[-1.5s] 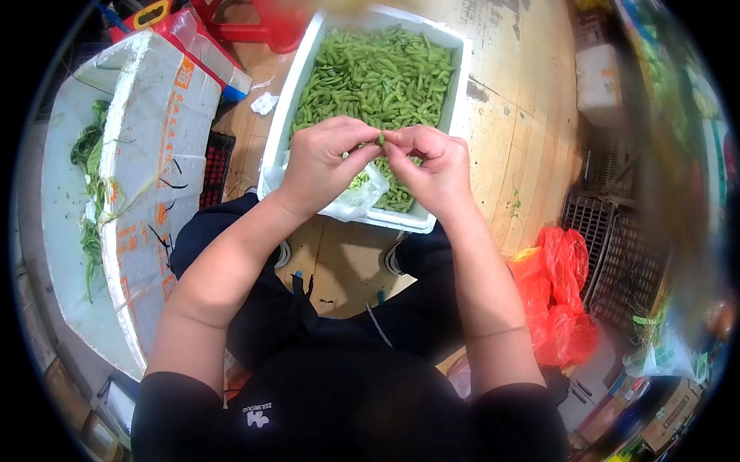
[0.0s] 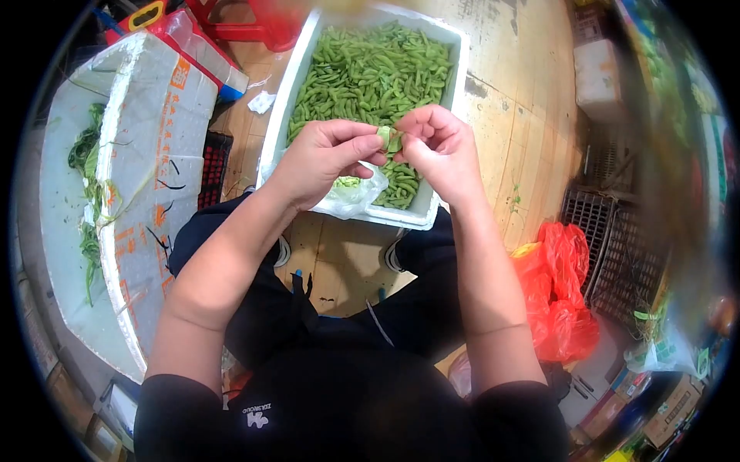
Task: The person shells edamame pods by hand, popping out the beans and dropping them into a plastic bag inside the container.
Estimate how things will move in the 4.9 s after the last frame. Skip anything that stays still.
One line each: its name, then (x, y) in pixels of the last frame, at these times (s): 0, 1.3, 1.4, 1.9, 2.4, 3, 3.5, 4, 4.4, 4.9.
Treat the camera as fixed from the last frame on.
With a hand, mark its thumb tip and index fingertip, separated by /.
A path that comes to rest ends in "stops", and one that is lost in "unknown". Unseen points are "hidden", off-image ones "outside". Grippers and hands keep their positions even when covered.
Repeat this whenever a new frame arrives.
green edamame pod: (388, 140) (374, 132) (375, 131) (357, 136) (169, 78) hidden hidden hidden hidden hidden
green edamame pod: hidden hidden hidden hidden hidden (226, 101) (364, 121) (369, 122) (370, 124) (374, 127)
left hand: (374, 139)/(385, 139) (364, 132)/(369, 138) (361, 129)/(368, 136) (347, 132)/(353, 135) (168, 86)/(177, 71) (209, 87)/(221, 60) (365, 134)/(366, 110) (368, 134)/(372, 113) (366, 133)/(368, 118) (368, 135)/(369, 122)
right hand: (402, 136)/(399, 132) (378, 141)/(378, 125) (379, 140)/(380, 123) (391, 122)/(395, 113) (369, 155)/(352, 140) (360, 150)/(353, 139) (383, 132)/(377, 125) (378, 130)/(377, 122) (380, 130)/(377, 125) (381, 136)/(378, 130)

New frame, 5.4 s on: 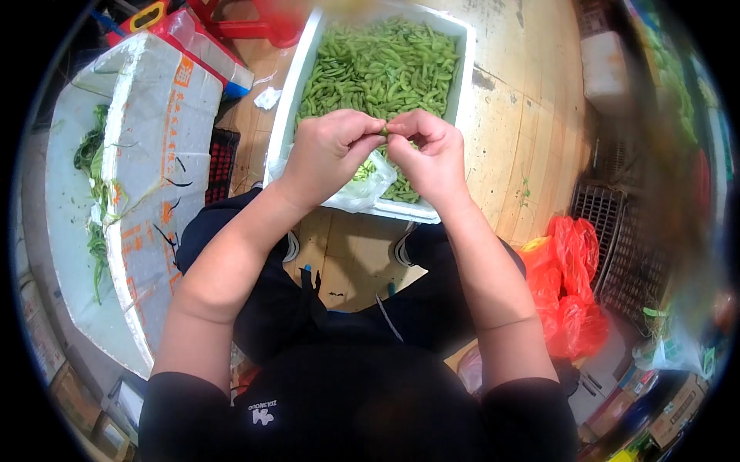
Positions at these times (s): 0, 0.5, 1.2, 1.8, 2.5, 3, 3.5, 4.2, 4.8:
left hand: (376, 139)/(378, 125) (387, 143)/(385, 131) (374, 125)/(378, 124) (369, 131)/(367, 133) (74, 143)/(87, 105) (177, 59)/(198, 54) (265, 63)/(272, 62) (358, 124)/(364, 102) (373, 122)/(372, 112)
right hand: (390, 138)/(394, 139) (401, 133)/(403, 139) (388, 132)/(385, 124) (394, 122)/(389, 116) (333, 171)/(324, 165) (384, 107)/(381, 99) (376, 99)/(379, 95) (375, 114)/(372, 97) (384, 112)/(380, 103)

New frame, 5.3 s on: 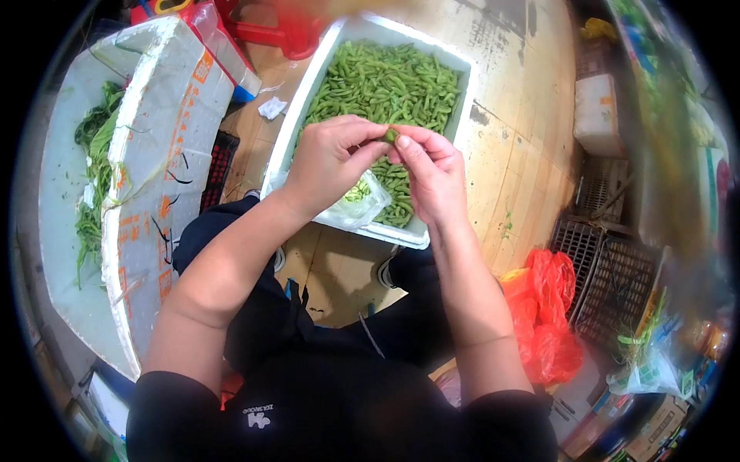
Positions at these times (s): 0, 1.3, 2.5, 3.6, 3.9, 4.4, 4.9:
green edamame pod: (391, 136) (401, 142) (396, 138) (397, 136) (395, 138) (380, 153) (387, 145)
left hand: (383, 148)/(385, 133) (388, 158)/(396, 138) (384, 141)/(394, 130) (386, 147)/(388, 137) (383, 135)/(393, 137) (377, 150)/(377, 156) (381, 148)/(379, 152)
right hand: (399, 140)/(392, 132) (414, 138)/(403, 157) (424, 139)/(417, 133) (410, 138)/(404, 133) (409, 135)/(403, 131) (381, 160)/(378, 148) (389, 147)/(386, 136)

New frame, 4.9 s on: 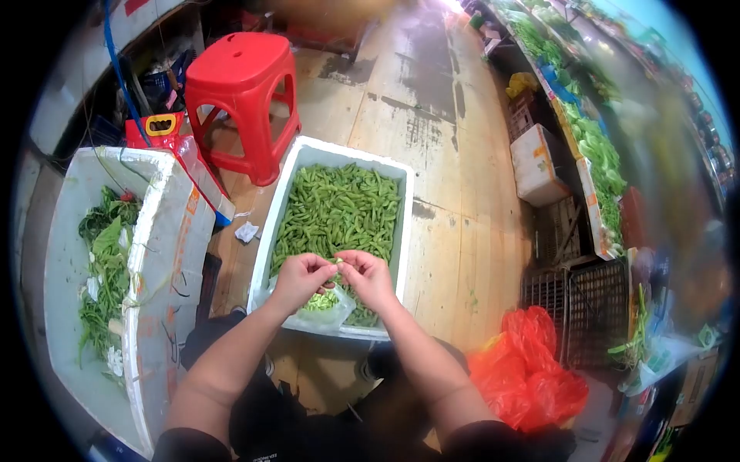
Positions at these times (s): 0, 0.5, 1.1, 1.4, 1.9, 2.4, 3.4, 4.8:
green edamame pod: (338, 263) (331, 260) (324, 257) (331, 258) (333, 260) (333, 258) (327, 261) hidden
clear plastic bag of shelled beans: (320, 306) (320, 306) (320, 306) (320, 306) (320, 306) (320, 306) (320, 306) (294, 314)
left hand: (333, 267)/(332, 269) (306, 251)/(311, 236) (321, 261)/(322, 251) (324, 261)/(325, 248) (322, 261)/(324, 253) (322, 261)/(325, 254) (325, 263)/(324, 256) (283, 286)/(298, 279)
right hand: (340, 264)/(337, 257) (328, 293)/(322, 286) (330, 265)/(331, 265) (338, 262)/(336, 259) (335, 269)/(338, 260) (335, 267)/(338, 258) (336, 272)/(336, 264) (174, 228)/(176, 228)

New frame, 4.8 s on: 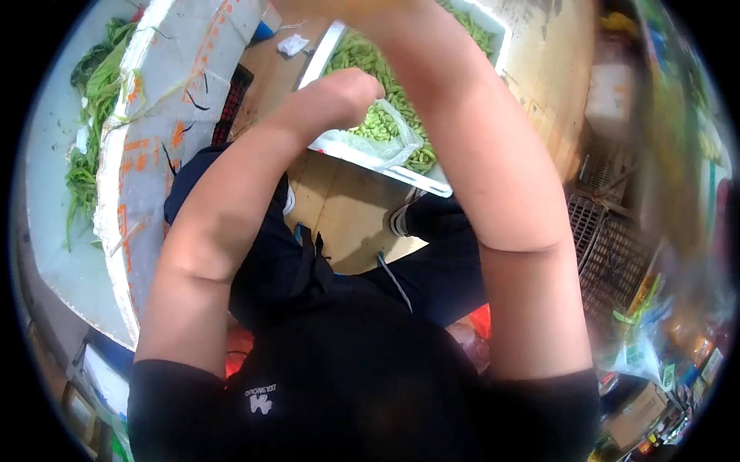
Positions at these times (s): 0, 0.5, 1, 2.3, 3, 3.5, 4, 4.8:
clear plastic bag of shelled beans: (376, 132) (377, 128) (378, 125) (376, 120) (404, 116) (393, 119) (388, 120) (385, 116)
left hand: (352, 97)/(373, 92) (369, 94)/(385, 91) (377, 97)/(385, 92) (370, 89)/(376, 87) (368, 85)/(395, 78) (368, 84)/(397, 83) (358, 88)/(387, 86) (355, 82)/(384, 80)
right hand: outside (407, 160)/(399, 158) (402, 129)/(408, 118) (396, 149)/(390, 144) (364, 138)/(351, 132) (397, 153)/(389, 133) (386, 130)/(379, 124) (369, 144)/(359, 142)

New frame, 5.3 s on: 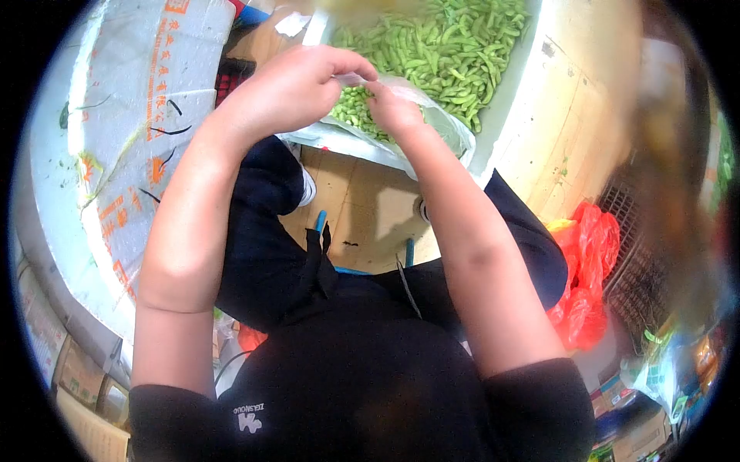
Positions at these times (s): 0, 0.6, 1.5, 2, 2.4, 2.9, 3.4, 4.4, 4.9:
clear plastic bag of shelled beans: (376, 119) (375, 128) (373, 129) (400, 148) stops
handful of shelled beans: hidden hidden (396, 122) (393, 129) (400, 137) (401, 132) (400, 130) (407, 131) hidden
left hand: (328, 83)/(368, 73) (329, 84)/(362, 79) (313, 92)/(341, 88) (375, 120)/(383, 115) (396, 125)/(391, 116) (387, 115)/(387, 112) (397, 113)/(402, 111) (398, 120)/(397, 115) unknown
right hand: (372, 100)/(367, 89) (396, 117)/(390, 112) (398, 105)/(388, 104) (411, 104)/(386, 106) (437, 106)/(394, 111) (437, 104)/(395, 106) (441, 105)/(397, 104) (433, 106)/(395, 104) (416, 110)/(404, 103)

